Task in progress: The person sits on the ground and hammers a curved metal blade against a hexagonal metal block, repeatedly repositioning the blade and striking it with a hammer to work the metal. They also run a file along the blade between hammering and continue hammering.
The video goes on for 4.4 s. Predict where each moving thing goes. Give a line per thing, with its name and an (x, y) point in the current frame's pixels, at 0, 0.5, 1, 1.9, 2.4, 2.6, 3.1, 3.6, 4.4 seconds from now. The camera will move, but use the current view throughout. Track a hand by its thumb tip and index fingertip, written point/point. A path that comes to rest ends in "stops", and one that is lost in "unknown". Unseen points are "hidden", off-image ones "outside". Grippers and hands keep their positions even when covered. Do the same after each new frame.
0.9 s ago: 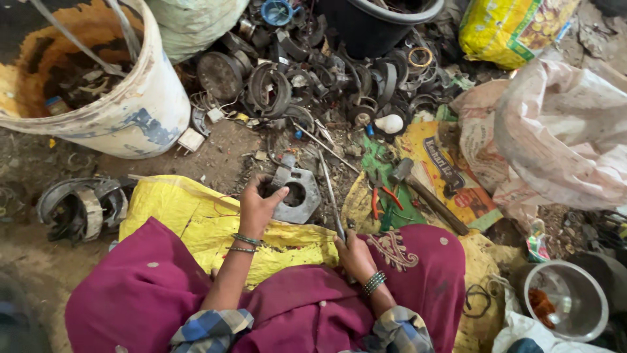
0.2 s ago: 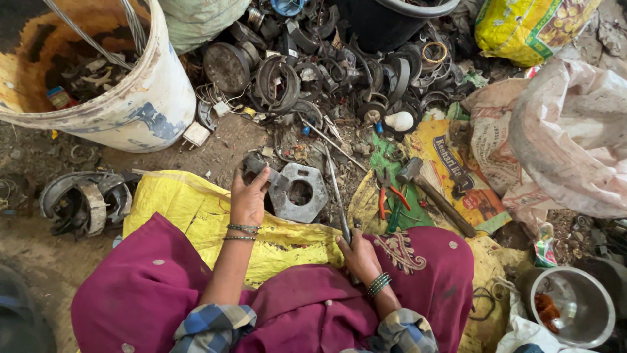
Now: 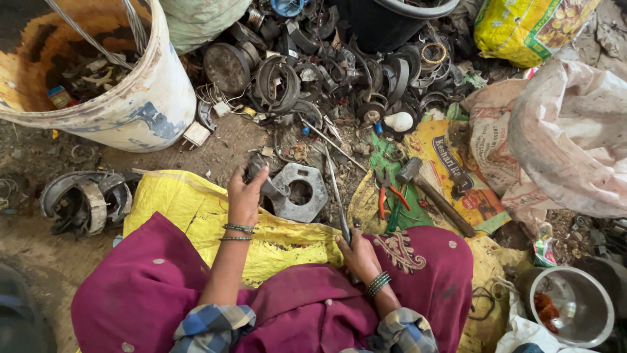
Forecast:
long metal blade with dark handle: (338, 199) (336, 197) (337, 187) (318, 194) (300, 187) (318, 170) (322, 190) (302, 181) (333, 161)
small dark metal scrap part with gray bracket: (265, 182) (270, 176) (276, 175) (271, 172) (277, 175) (278, 175) (267, 170) (278, 174) (279, 173)
left hand: (266, 168)/(261, 165) (266, 165)/(260, 174) (267, 163)/(264, 181) (261, 158)/(263, 179) (267, 160)/(267, 179) (269, 161)/(266, 182) (258, 156)/(256, 179) (270, 160)/(267, 181) (270, 161)/(266, 181)
right hand: (338, 237)/(349, 242) (337, 236)/(347, 238) (337, 252)/(339, 239) (321, 238)/(324, 241) (317, 238)/(320, 240) (328, 241)/(327, 240) (323, 229)/(325, 233) (317, 229)/(317, 231) (336, 228)/(333, 234)

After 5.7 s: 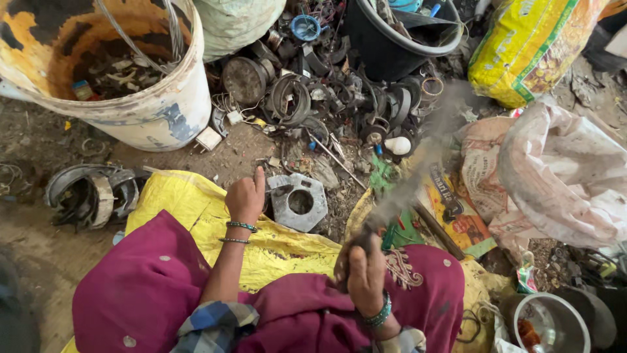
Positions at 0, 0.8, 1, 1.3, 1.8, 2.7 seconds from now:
long metal blade with dark handle: (409, 176) (321, 186) (300, 191) (469, 248) (506, 213) (310, 204)
small dark metal scrap part with gray bracket: (271, 182) (268, 181) (267, 182) (269, 181) (267, 182) (258, 180)
right hand: (357, 250)/(349, 245) (311, 243)/(307, 248) (310, 258)/(309, 259) (343, 245)/(338, 243) (368, 248)/(360, 245) (311, 246)/(311, 250)

